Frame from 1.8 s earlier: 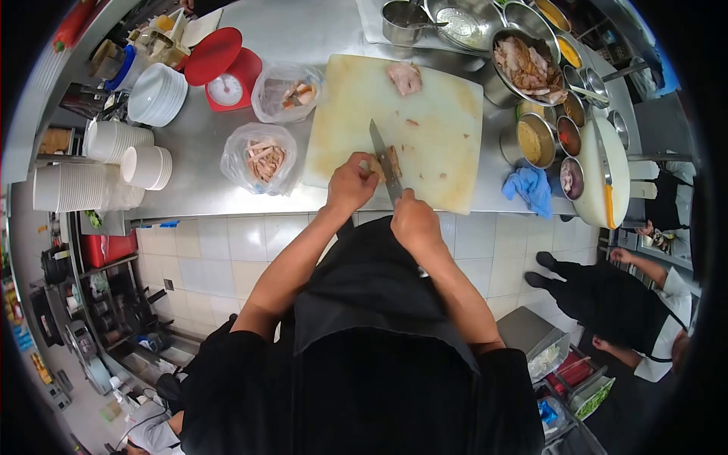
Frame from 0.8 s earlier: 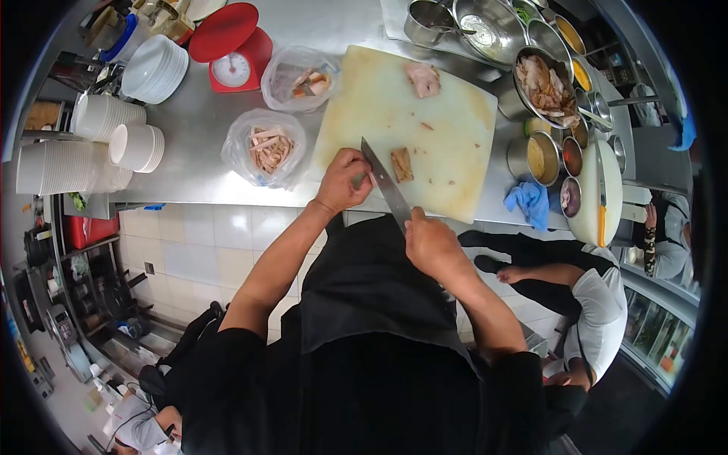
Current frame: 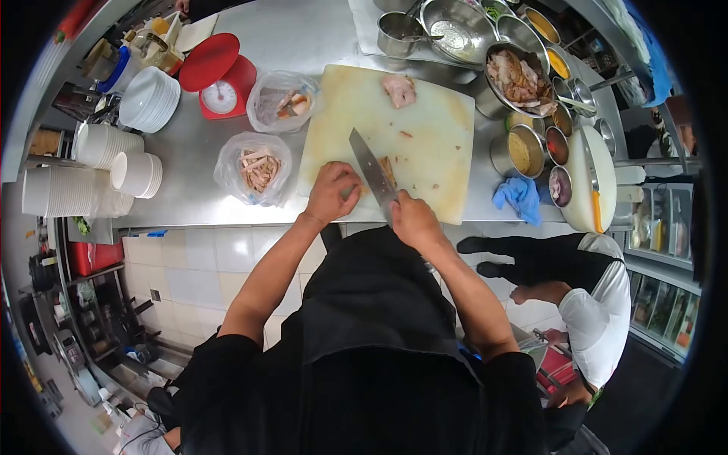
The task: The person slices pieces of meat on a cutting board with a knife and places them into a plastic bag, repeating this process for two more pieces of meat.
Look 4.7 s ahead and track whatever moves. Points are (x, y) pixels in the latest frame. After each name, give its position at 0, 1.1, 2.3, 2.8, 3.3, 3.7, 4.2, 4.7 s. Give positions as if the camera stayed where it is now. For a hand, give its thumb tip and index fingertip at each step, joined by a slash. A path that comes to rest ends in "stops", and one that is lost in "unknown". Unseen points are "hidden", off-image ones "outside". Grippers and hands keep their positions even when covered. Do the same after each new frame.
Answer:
large kitchen knife: (381, 188) (369, 182) (384, 188) (396, 194) (395, 198) (386, 203) (391, 203) (383, 199)
browned piece of meat: (354, 189) (348, 185) hidden hidden hidden (368, 195) (370, 189) (386, 184)
left hand: (354, 186)/(355, 180) (351, 182)/(351, 174) (327, 165)/(329, 155) (348, 186)/(352, 182) (367, 200)/(372, 192) (362, 201)/(368, 191) (360, 192)/(361, 180) (364, 189)/(363, 184)
right hand: (394, 201)/(400, 198) (388, 204)/(393, 196) (395, 203)/(402, 201) (411, 214)/(416, 209) (415, 225)/(417, 217) (398, 227)/(409, 222) (409, 221)/(418, 222) (403, 223)/(407, 217)

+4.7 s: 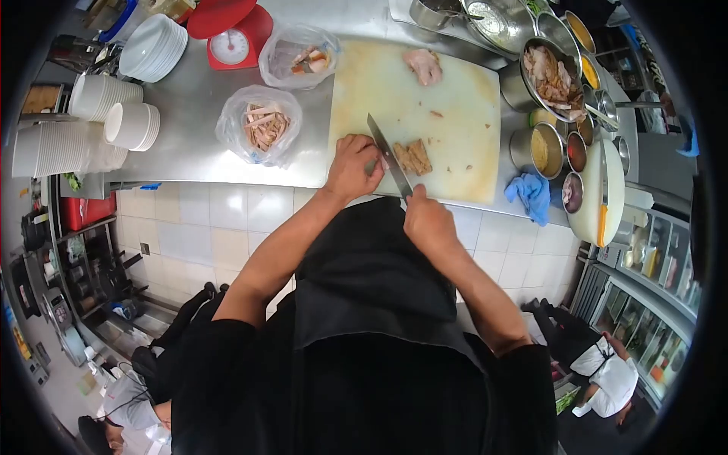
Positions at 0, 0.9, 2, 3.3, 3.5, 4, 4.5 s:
large kitchen knife: (398, 174) (388, 187) (460, 193) (447, 193) (446, 194) (413, 182) (420, 188)
browned piece of meat: (403, 158) hidden (398, 157) (259, 118) (268, 127) hidden hidden
browned strip of meat: (420, 156) (428, 168) (367, 110) (367, 110) (373, 107) (393, 155) (391, 161)
left hand: (379, 161)/(378, 156) (420, 152)/(431, 147) (399, 165)/(382, 136) (317, 120)/(310, 105) (373, 109)/(372, 89) (394, 153)/(390, 141) (387, 155)/(389, 149)
right hand: (416, 203)/(421, 197) (407, 214)/(409, 206) (472, 202)/(466, 209) (453, 209)/(455, 215) (453, 213)/(453, 216) (423, 204)/(426, 207) (434, 214)/(440, 216)

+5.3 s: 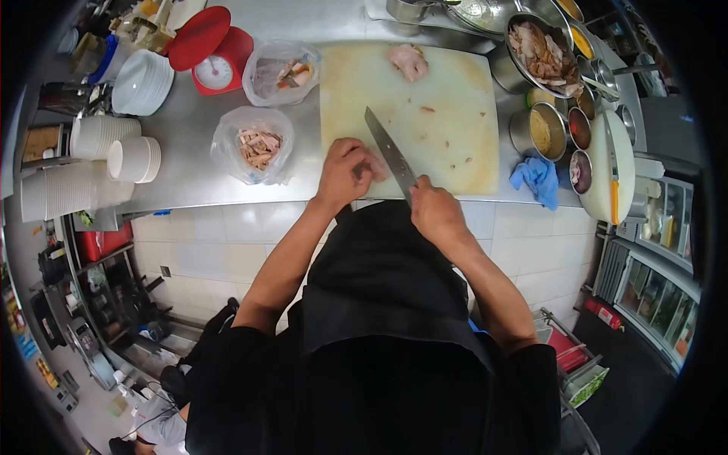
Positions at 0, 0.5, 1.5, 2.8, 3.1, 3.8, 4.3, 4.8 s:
large kitchen knife: (399, 167) (387, 176) (376, 173) (405, 176) (395, 168) (376, 161) (377, 164) (380, 169)
browned strip of meat: (374, 165) (371, 168) (366, 171) (359, 155) (368, 156) (372, 157) (378, 156) (382, 157)
left hand: (365, 165)/(367, 156) (365, 166)/(368, 159) (363, 168)/(361, 161) (362, 153)/(363, 143) (354, 164)/(355, 148) (360, 152)/(358, 146) (358, 157)/(356, 149) (357, 164)/(359, 157)
right hand: (415, 187)/(424, 186) (403, 202)/(410, 200) (395, 203)/(401, 198) (417, 188)/(423, 186) (416, 201)/(421, 196) (401, 190)/(402, 180) (397, 184)/(406, 180) (401, 189)/(408, 183)

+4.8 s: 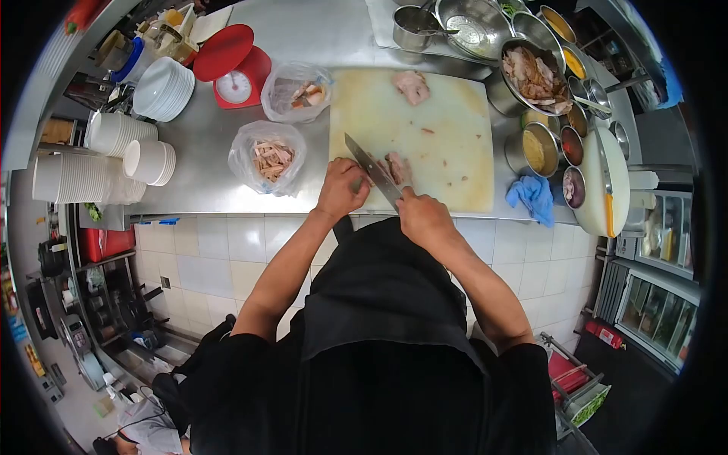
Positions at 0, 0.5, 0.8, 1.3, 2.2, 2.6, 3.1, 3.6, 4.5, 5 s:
large kitchen knife: (383, 183) (448, 201) (383, 214) (374, 192) (446, 191) (448, 197) (402, 149) (402, 167) (395, 169) (395, 168)
browned strip of meat: (386, 173) (392, 168) (345, 156) (269, 152) (269, 160) stops
pale pink piece of meat: (411, 86) (411, 86) (411, 86) (411, 86) (413, 91) (393, 122) (375, 162) stops
left hand: (363, 179)/(365, 172) (400, 177)/(378, 149) (359, 158)/(341, 138) (258, 141)/(250, 132) (414, 91)/(397, 79) (389, 126)/(394, 110) (374, 157)/(368, 143) (376, 158)/(370, 148) (371, 165)/(371, 150) (379, 169)/(375, 154)
right hand: (403, 201)/(408, 197) (460, 211)/(456, 211) (384, 209)/(383, 212) (389, 202)/(400, 208) (449, 221)/(452, 222) (452, 215)/(457, 217) (416, 177)/(423, 175) (417, 197)/(423, 196) (418, 202)/(419, 194) (410, 195)/(412, 187)

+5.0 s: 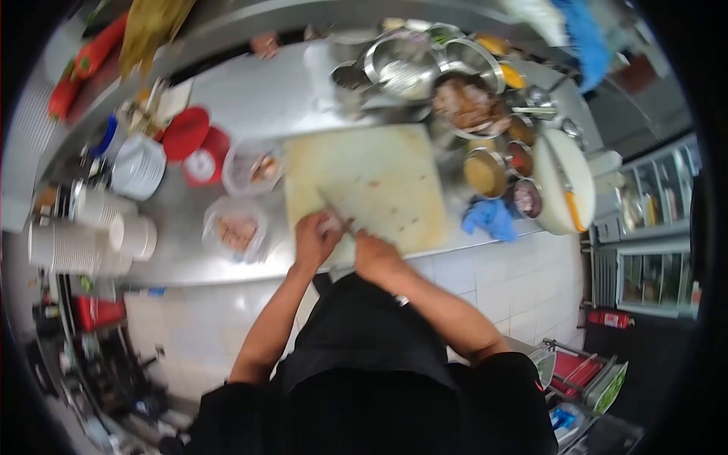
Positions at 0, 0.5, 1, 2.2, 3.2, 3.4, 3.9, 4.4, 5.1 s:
large kitchen knife: (345, 225) (371, 228) (368, 226) (336, 231) (356, 238) (351, 241) (337, 243) (337, 246) (331, 244)
pale pink piece of meat: (330, 225) (331, 226) (317, 221) (318, 228) (314, 226) (316, 224) (322, 234) (318, 234) (315, 232)
left hand: (332, 228)/(327, 215) (338, 234)/(333, 218) (313, 226)/(318, 209) (319, 231)/(315, 226) (319, 233)/(304, 213) (327, 232)/(308, 210) (318, 234)/(318, 220) stops
right hand: (362, 247)/(363, 240) (380, 236)/(389, 235) (383, 242)/(388, 239) (362, 254)/(361, 247) (371, 255)/(378, 253) (367, 257)/(373, 253) (355, 261)/(361, 258) stops

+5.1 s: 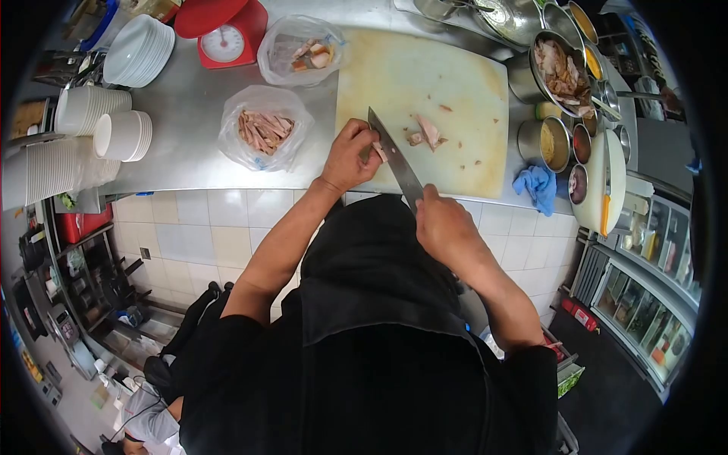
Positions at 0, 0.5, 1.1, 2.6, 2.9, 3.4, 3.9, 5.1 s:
large kitchen knife: (402, 171) (389, 150) (386, 166) (365, 160) (415, 180) (326, 182) (462, 176) (396, 160)
pale pink piece of meat: (377, 149) (368, 154) (368, 156) (356, 160) (361, 152) (258, 124) (265, 128) (265, 128)
left hand: (374, 149)/(377, 135) (356, 157)/(359, 145) (359, 156)/(362, 141) (350, 167)/(353, 156) (364, 166)/(349, 136) (274, 131)/(268, 116) (388, 144)/(384, 124) (365, 150)/(366, 147)
right hand: (423, 203)/(429, 201) (408, 174)/(414, 166) (409, 207)/(414, 200) (384, 198)/(390, 190) (432, 193)/(434, 192) (345, 185)/(350, 184) (470, 199)/(474, 203) (429, 190)/(429, 183)

